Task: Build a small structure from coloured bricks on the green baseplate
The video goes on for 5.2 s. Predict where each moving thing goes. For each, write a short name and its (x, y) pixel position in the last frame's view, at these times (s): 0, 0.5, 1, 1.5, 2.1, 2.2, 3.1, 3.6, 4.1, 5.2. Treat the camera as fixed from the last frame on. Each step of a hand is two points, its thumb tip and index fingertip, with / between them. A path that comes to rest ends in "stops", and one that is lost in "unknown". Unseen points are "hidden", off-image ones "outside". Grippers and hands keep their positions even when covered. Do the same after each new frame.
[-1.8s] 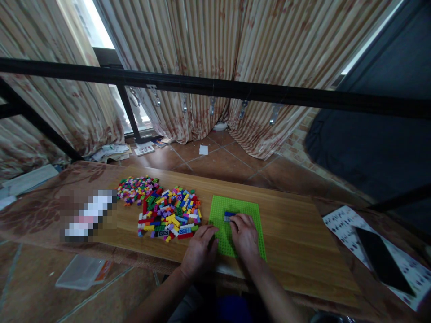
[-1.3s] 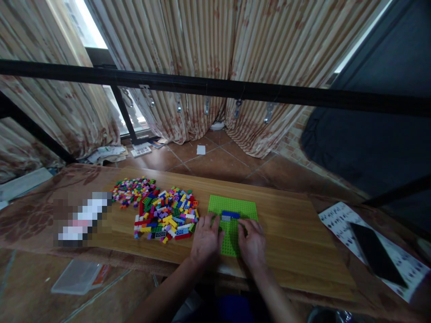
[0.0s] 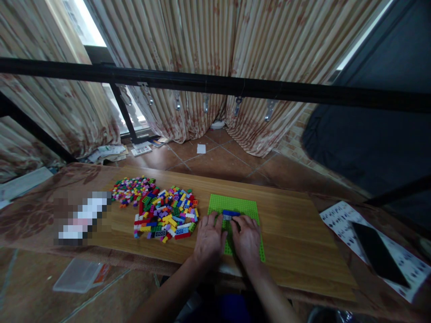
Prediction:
left hand: (224, 232)/(223, 216) (226, 235)/(227, 217) (226, 234)/(227, 217) (227, 233)/(227, 217) (226, 233)/(228, 217) (227, 233)/(228, 217) (198, 258)/(205, 246) (180, 258)/(187, 251) (181, 257)/(188, 249) (180, 260)/(188, 246)
right hand: (233, 220)/(232, 219) (242, 227)/(235, 220) (237, 230)/(230, 218) (234, 231)/(231, 218) (235, 231)/(229, 218) (235, 231)/(229, 218) (230, 252)/(222, 243) (198, 238)/(192, 227) (195, 236)/(191, 234) (195, 233)/(194, 226)

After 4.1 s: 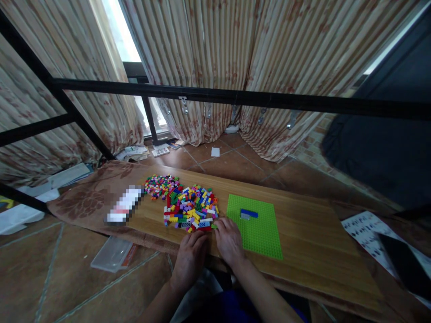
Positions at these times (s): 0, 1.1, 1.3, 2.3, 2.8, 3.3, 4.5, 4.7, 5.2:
dark green brick: hidden hidden hidden (212, 216) (252, 241) (257, 217) stops
left hand: (205, 245)/(211, 239) (204, 248)/(211, 237) (205, 248)/(212, 235) (206, 247)/(213, 237) (246, 246)/(253, 241) (243, 220)/(248, 211) (248, 230)/(252, 218) stops
right hand: (217, 229)/(213, 227) (217, 226)/(215, 221) (213, 217)/(210, 215) (213, 217)/(209, 209) (251, 248)/(247, 240) (260, 222)/(256, 217) (261, 219)/(257, 221) (259, 216)/(259, 221) (257, 215)/(258, 221)

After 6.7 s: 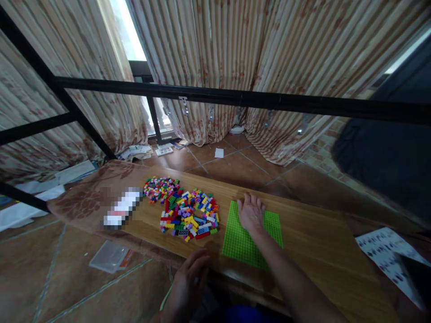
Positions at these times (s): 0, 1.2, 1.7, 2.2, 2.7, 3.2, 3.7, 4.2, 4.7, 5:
yellow brick: (195, 223) (195, 223) (194, 225) (235, 234) (245, 234) stops
left hand: (204, 270)/(211, 260) (171, 255)/(176, 245) (175, 252)/(180, 242) (202, 257)/(208, 245) (235, 244)/(238, 235) (242, 239)/(243, 236) (241, 240)/(242, 237) (242, 240)/(243, 236) stops
right hand: (239, 201)/(244, 195) (215, 228)/(211, 222) (195, 225)/(194, 227) (237, 238)/(237, 234) (250, 238)/(248, 241) (250, 241)/(248, 236) (250, 239)/(249, 236) (249, 232)/(248, 236) stops

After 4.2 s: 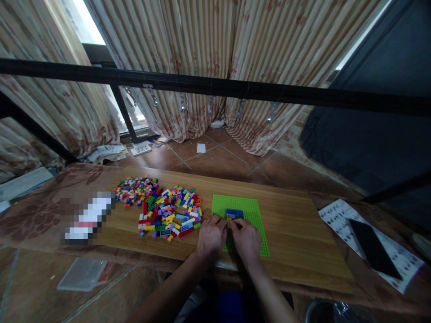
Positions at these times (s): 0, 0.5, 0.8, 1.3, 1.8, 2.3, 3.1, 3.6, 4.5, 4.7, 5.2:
right hand: (232, 220)/(232, 224) (231, 219)/(231, 224) (231, 219)/(231, 225) (233, 221)/(231, 228) (248, 226)/(242, 223) (234, 229)/(229, 221) (233, 232)/(227, 222) (241, 228)/(235, 220) (235, 208)/(229, 206) (244, 207)/(238, 204) (244, 220)/(239, 218)

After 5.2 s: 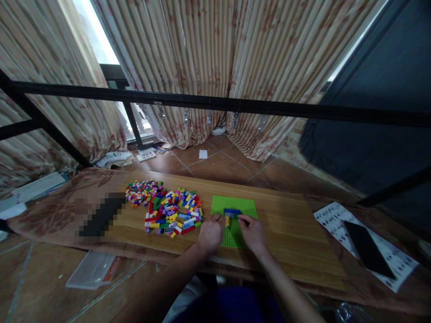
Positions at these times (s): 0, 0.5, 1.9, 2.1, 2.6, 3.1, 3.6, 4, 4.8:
long red brick: (187, 231) (187, 231) (187, 231) (187, 231) (187, 231) (185, 233) (200, 243) (228, 236) (235, 218)
left hand: (221, 225)/(224, 226) (221, 216)/(221, 219) (223, 218)/(223, 220) (221, 215)/(220, 222) (182, 259)/(185, 263) (175, 253)/(180, 254) (197, 246)/(199, 247) (226, 237)/(226, 239) (225, 217)/(223, 211)
right hand: (241, 219)/(236, 217) (229, 218)/(231, 223) (229, 218)/(231, 223) (234, 213)/(235, 220) (204, 239)/(200, 241) (191, 232)/(186, 234) (205, 245)/(201, 248) (233, 241)/(229, 239) (242, 220)/(240, 216)

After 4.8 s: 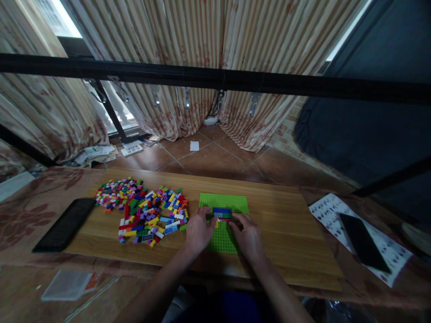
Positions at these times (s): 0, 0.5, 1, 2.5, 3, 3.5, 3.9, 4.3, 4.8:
long white brick: (170, 230) (170, 230) (170, 230) (170, 230) (170, 230) (162, 236) (162, 232) (162, 229) (177, 257)
left hand: (213, 219)/(211, 211) (214, 219)/(211, 210) (216, 217)/(212, 208) (173, 271)/(178, 266) (143, 270)/(149, 261) (140, 271)/(147, 261) (144, 265)/(150, 255) (151, 260)/(156, 248) (174, 251)/(177, 253)
right hand: (232, 222)/(230, 217) (231, 219)/(233, 217) (230, 218)/(232, 217) (205, 264)/(204, 269) (173, 252)/(170, 255) (160, 240)/(157, 237) (164, 235)/(164, 235) (165, 233)/(166, 233) (179, 260)/(176, 261)

